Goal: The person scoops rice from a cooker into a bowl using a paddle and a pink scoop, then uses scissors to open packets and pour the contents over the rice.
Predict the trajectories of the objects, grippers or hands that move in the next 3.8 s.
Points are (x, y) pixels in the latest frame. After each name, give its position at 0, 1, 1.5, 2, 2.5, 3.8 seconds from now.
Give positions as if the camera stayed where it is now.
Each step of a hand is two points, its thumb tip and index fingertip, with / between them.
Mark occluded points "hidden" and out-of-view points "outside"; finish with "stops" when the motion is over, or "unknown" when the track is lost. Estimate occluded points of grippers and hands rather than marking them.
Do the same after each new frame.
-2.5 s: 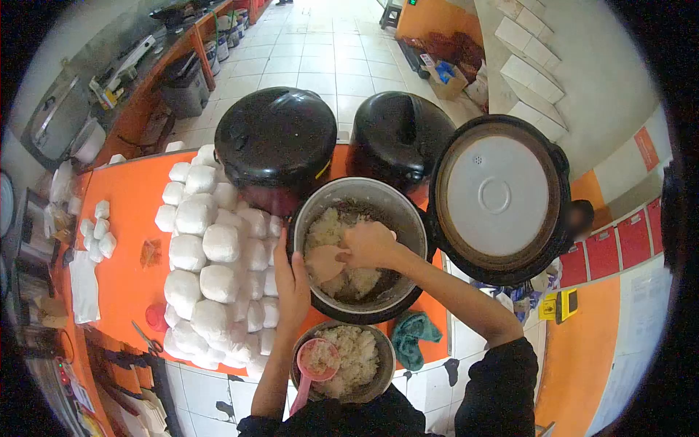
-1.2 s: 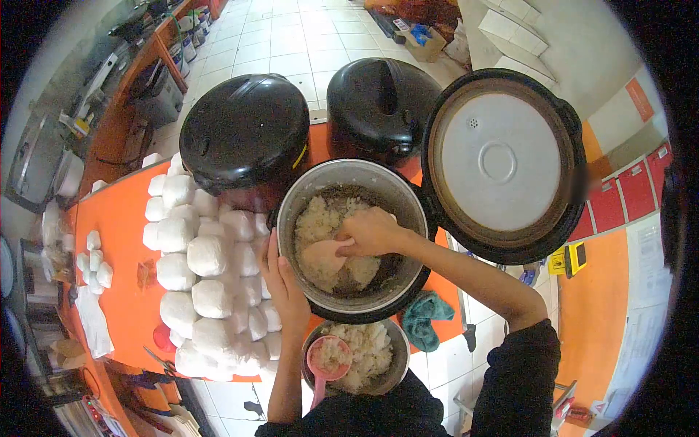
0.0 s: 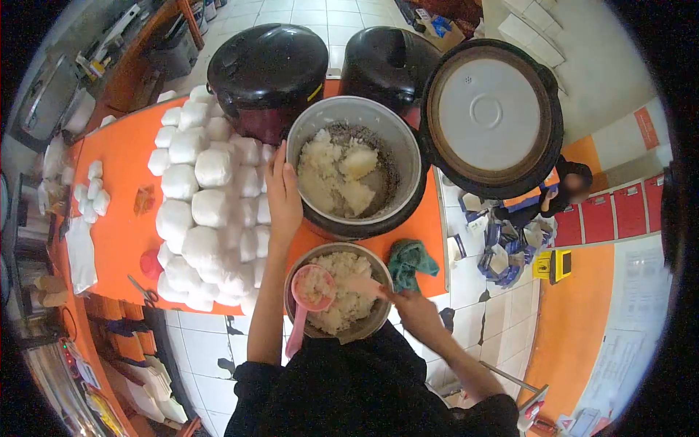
peach rice paddle: (366, 286) (347, 141) (322, 162) (351, 170) (381, 142) (345, 194)
left hand: (289, 166)/(284, 144) (287, 151)/(287, 134) (285, 151)/(286, 136) (283, 151)/(286, 136) (286, 152)/(286, 137) (289, 150)/(286, 136)
right hand: (400, 304)/(387, 291) (367, 150)/(370, 141) (336, 165)/(343, 164) (369, 170)/(360, 168) (406, 151)/(401, 142) (359, 185)/(353, 178)

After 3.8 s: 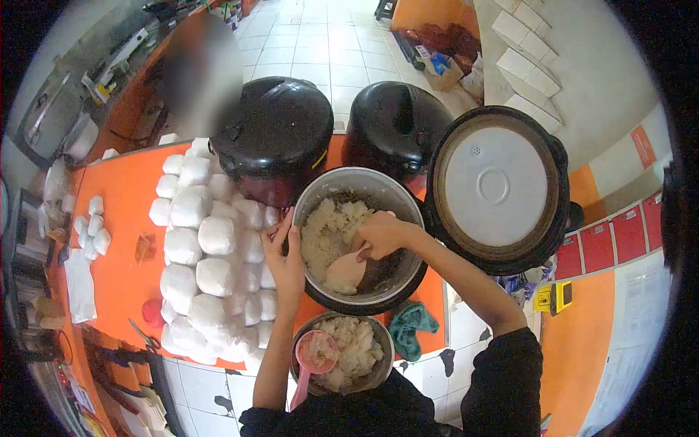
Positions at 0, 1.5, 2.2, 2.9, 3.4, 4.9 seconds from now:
peach rice paddle: (349, 268) (338, 253) (338, 252) (398, 326) (372, 372) (353, 381)
left hand: (295, 229)/(292, 212) (280, 230)/(291, 216) (276, 231)/(291, 215) (284, 232)/(292, 214) stops
right hand: (363, 260)/(357, 251) (348, 247)/(342, 241) (347, 247)/(340, 243) (420, 325)/(413, 309) (401, 391)/(384, 373) (367, 386)/(369, 380)

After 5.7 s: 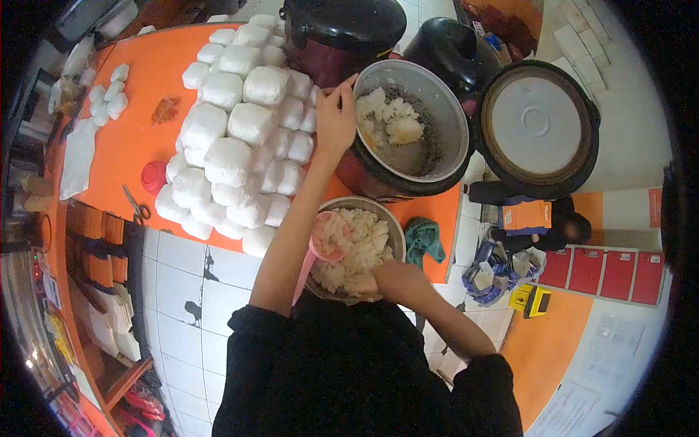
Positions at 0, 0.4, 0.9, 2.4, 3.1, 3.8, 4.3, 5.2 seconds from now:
peach rice paddle: (364, 284) (365, 281) (364, 277) (419, 127) (375, 119) (380, 123) (391, 103) (407, 105)
right hand: (379, 285)/(384, 282) (378, 283)/(379, 281) (372, 290)/(377, 286) (435, 129)/(440, 128) (392, 125)/(399, 117) (396, 124)/(391, 129) (404, 110)/(412, 115) (424, 111)/(413, 111)

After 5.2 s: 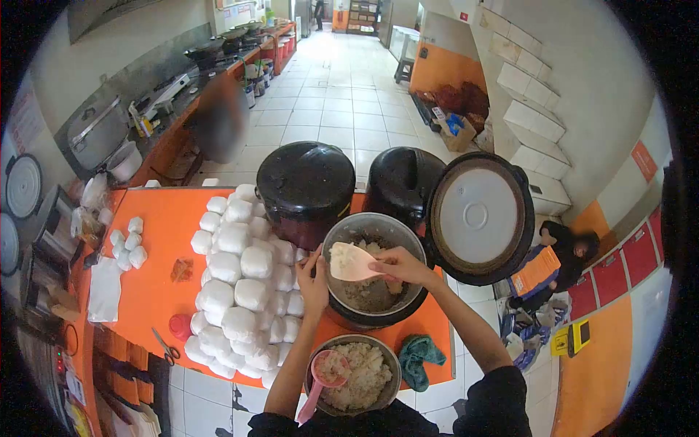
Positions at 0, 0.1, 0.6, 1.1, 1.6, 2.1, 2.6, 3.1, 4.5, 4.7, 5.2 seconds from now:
peach rice paddle: (359, 263) (364, 276) (378, 367) (371, 380) (534, 265) (431, 336) (429, 355) (424, 333) (475, 343) stops
pink scoop: (329, 371) (329, 371) (329, 371) (328, 371) (306, 367) (300, 364) (293, 336) (300, 305) (297, 267) (275, 258) (370, 224)
black rice cooker lid with brown-stained inner rim: (478, 219) (478, 219) (478, 219) (478, 219) (478, 219) (478, 219) (478, 219) (478, 219) (447, 214) (381, 251) (375, 269)
left hand: (322, 259)/(321, 248) (322, 259)/(320, 247) (313, 351)/(306, 334) (315, 399)/(309, 411) (288, 402)/(293, 413) (284, 398)/(293, 409) (294, 386)/(311, 390) (305, 358)/(320, 361) (303, 324)/(298, 319) (298, 329)/(289, 320) (356, 264)/(351, 250)
right hand: (372, 266)/(367, 264) (380, 275)/(373, 272) (401, 378)/(393, 364) (403, 390)/(388, 377) (522, 275)/(523, 268) (442, 346)/(442, 337) (451, 358)/(448, 357) (423, 357)/(423, 336) (469, 278)/(493, 242) (433, 306)/(441, 275) (467, 320)/(464, 311)

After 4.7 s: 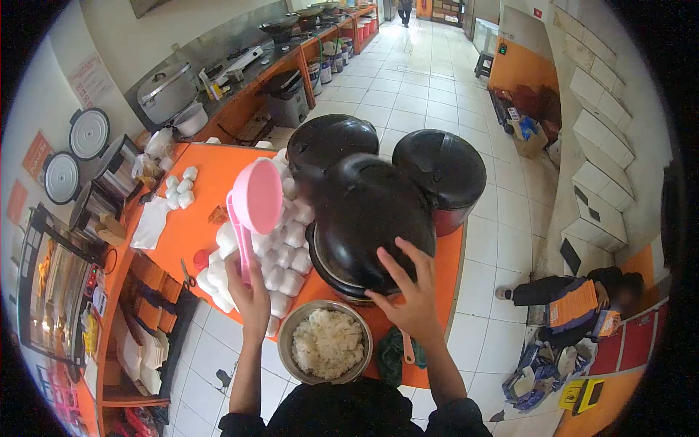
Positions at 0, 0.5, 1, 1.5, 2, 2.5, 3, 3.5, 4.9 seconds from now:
peach rice paddle: (407, 344) (407, 344) (400, 339) (385, 349) (300, 360) (301, 357) (304, 383) (344, 321) (342, 322)
pink scoop: (255, 201) (360, 192) (368, 197) (365, 199) (365, 199) (365, 199) (365, 199) (365, 199) (304, 133)
metal bowl of rice: (325, 343) (325, 343) (325, 343) (325, 343) (325, 342) (326, 340) (317, 362) (200, 321) (175, 235)
black rice cooker lid with brown-stained inner rim: (374, 224) (371, 242) stops
left hand: (252, 261)/(250, 254) (328, 223)/(323, 208) (333, 221)/(324, 198) (270, 315)/(264, 309) (295, 366)/(288, 354) (308, 372)/(316, 369) (298, 396)/(300, 391) (199, 361)/(200, 360) (163, 274)/(170, 277)
right hand: (384, 285)/(392, 252) (447, 326)/(446, 314) (407, 353)/(416, 339) (408, 362)/(411, 348) (322, 360)/(325, 357) (315, 354)/(318, 352) (334, 378)/(342, 375) (364, 348)/(357, 326) (298, 138)/(305, 131)

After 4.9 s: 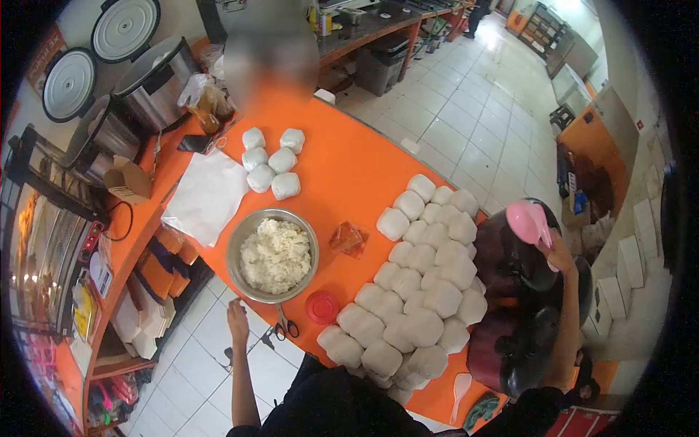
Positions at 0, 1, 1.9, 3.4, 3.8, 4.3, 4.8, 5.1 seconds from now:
pink scoop: (528, 222) (636, 197) (535, 239) (536, 231) (526, 238) (517, 253) (529, 248) (554, 244)
black rice cooker lid with silver inner plate: (535, 251) (587, 209) stops
left hand: (234, 301)/(239, 299) (395, 268)/(398, 254) (509, 216)/(505, 209) (502, 209)/(504, 205) (505, 205)/(507, 205) (502, 206)/(506, 205) (499, 199)/(507, 209) (478, 197)/(491, 213)
right hand: (538, 243)/(539, 232) (632, 218)/(633, 212) (546, 250)/(548, 247) (544, 240)/(549, 232) (534, 245)/(533, 244) (526, 263)/(524, 266) (539, 256)/(535, 262) (556, 258)/(554, 263)

